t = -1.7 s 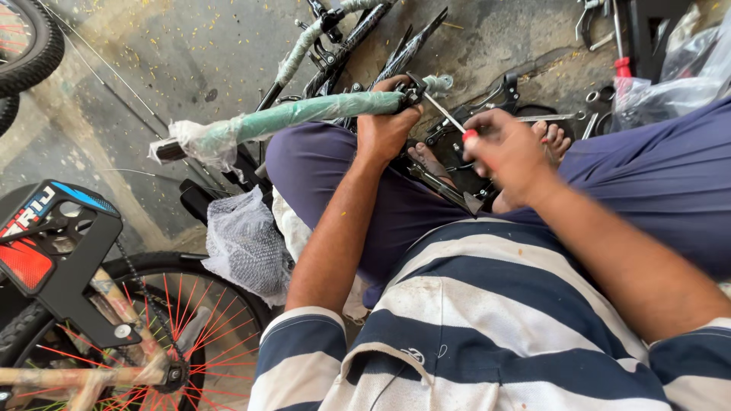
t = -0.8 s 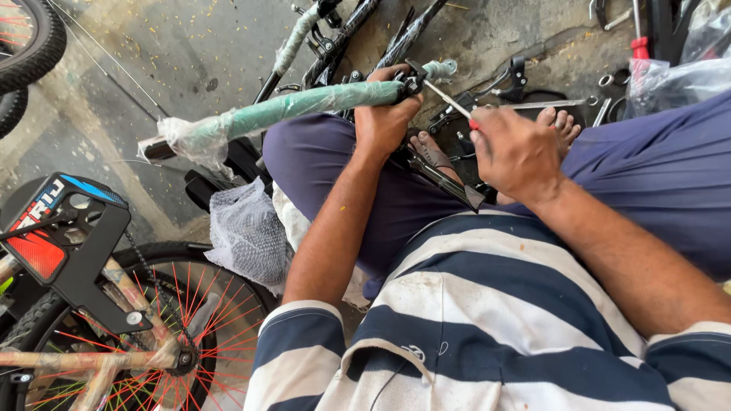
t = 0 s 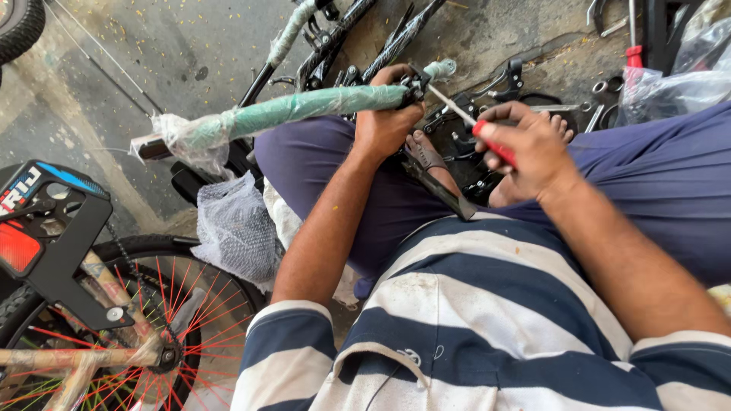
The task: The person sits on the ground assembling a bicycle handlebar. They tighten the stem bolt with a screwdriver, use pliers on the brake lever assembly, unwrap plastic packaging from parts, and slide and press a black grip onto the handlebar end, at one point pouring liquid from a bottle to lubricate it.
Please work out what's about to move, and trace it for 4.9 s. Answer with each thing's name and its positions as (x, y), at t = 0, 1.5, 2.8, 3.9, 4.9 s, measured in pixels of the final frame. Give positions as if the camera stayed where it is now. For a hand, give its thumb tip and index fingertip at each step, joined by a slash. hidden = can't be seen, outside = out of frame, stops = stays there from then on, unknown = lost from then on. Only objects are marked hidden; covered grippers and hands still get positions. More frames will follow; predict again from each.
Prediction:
handlebar with green wrapping and black stem: (411, 89) (405, 138) (406, 118) (403, 129) (407, 130)
red-handled screwdriver: (477, 128) (434, 124) (452, 162) (438, 156) (438, 158)
left hand: (421, 106)/(409, 72) (415, 145)/(404, 128) (419, 129)/(405, 111) (412, 138)/(399, 120) (415, 139)/(404, 121)
right hand: (481, 139)/(480, 123) (412, 125)/(415, 125) (453, 173)/(454, 151) (446, 170)/(447, 156) (447, 170)/(448, 161)

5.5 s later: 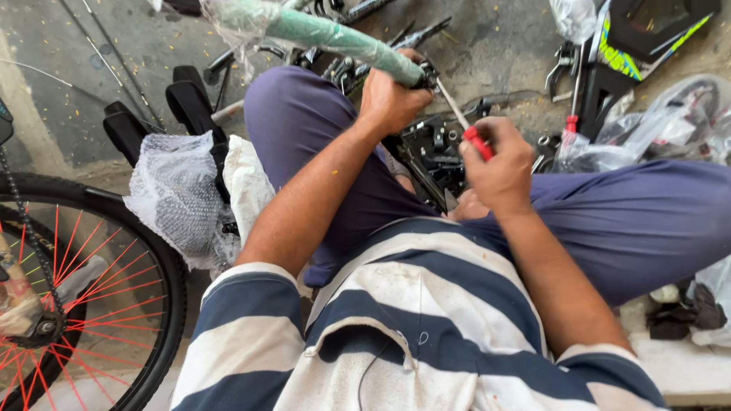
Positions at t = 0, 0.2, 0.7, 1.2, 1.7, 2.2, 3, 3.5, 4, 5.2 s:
handlebar with green wrapping and black stem: (423, 75) (413, 82) (413, 70) (474, 30) (493, 21) (479, 18) (470, 42) (483, 46) (526, 32) outside
red-handled screwdriver: (468, 129) (460, 134) (459, 125) hidden hidden hidden hidden hidden hidden (659, 199)
left hand: (426, 94)/(420, 62) (420, 98)/(412, 68) (416, 89)/(405, 56) (491, 60)/(477, 29) outside outside outside outside unknown
right hand: (470, 140)/(481, 126) (458, 138)/(464, 129) (465, 143)/(471, 128) (469, 47)/outside outside outside outside outside outside outside

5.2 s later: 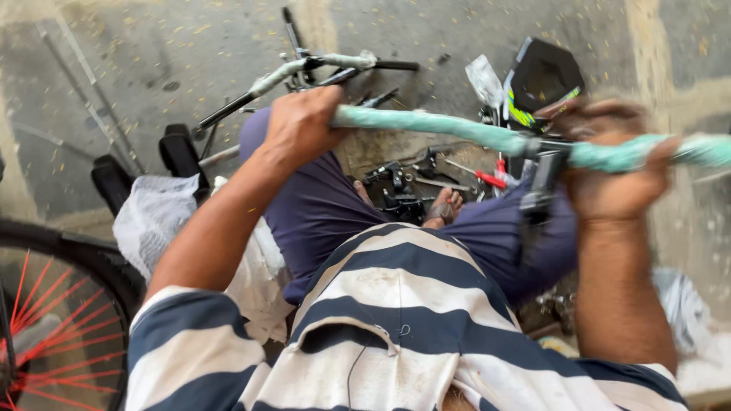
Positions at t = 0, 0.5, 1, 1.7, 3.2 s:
handlebar with green wrapping and black stem: (548, 151) (516, 189) (587, 205) (651, 170) (573, 190)
left hand: (346, 126)/(330, 108) (334, 146)/(319, 118) (371, 147)/(363, 131) (502, 112)/(502, 100) (452, 140)/(455, 126)
right hand: (681, 145)/(609, 117) (531, 214)/(507, 166) (580, 223)/(572, 176) (622, 193)/(642, 143) (534, 197)/(554, 156)

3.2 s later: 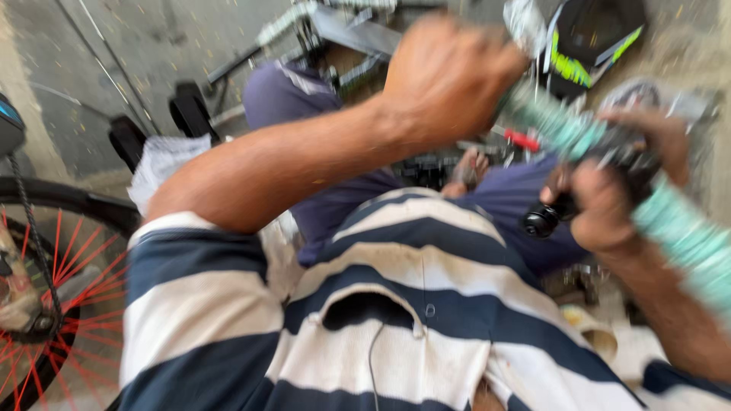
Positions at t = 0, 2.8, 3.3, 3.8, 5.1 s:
handlebar with green wrapping and black stem: (623, 166) hidden (325, 69) (333, 129) (390, 112)
black brake lever: hidden (436, 118) (449, 121) (414, 168) (447, 114)
right hand: (575, 173)/(606, 125) (421, 130)/(419, 116) (441, 128)/(450, 109) (398, 174)/(408, 161) (570, 228)/(583, 224)

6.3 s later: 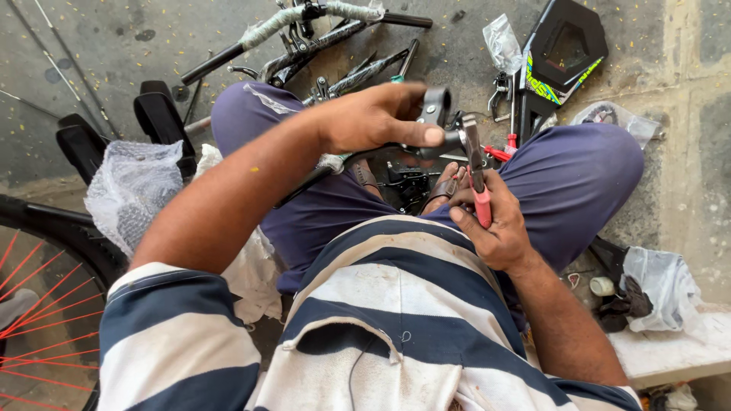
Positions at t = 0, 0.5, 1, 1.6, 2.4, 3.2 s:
red-handled pliers: (479, 180) (476, 169) (496, 167) (504, 110) (542, 78) (460, 106)
black brake lever: (432, 123) (443, 117) (429, 126) (416, 146) hidden hidden
black brake lever: hidden hidden hidden hidden (484, 52) (441, 102)
left hand: (443, 139)/(454, 87) (440, 135)/(450, 82) (412, 138)/(417, 119) (419, 150)/(401, 145) (476, 39)/(481, 37) (442, 78)/(442, 78)
right hand: (455, 212)/(455, 206) (450, 204)/(455, 199) (482, 156)/(479, 153) (486, 108)/(484, 107) (503, 102)/(510, 87) (445, 135)/(449, 117)

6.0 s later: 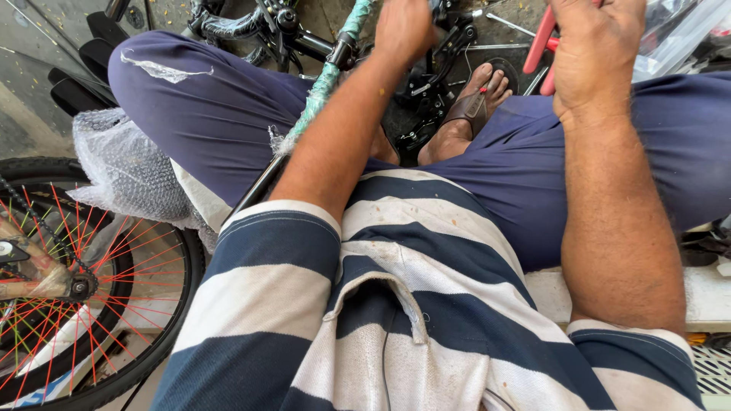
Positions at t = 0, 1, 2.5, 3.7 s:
red-handled pliers: (553, 34) outside outside (525, 37)
black brake lever: hidden (402, 56) outside (445, 4)
right hand: outside/(566, 2) outside outside/(529, 5) (491, 97)/(507, 84)

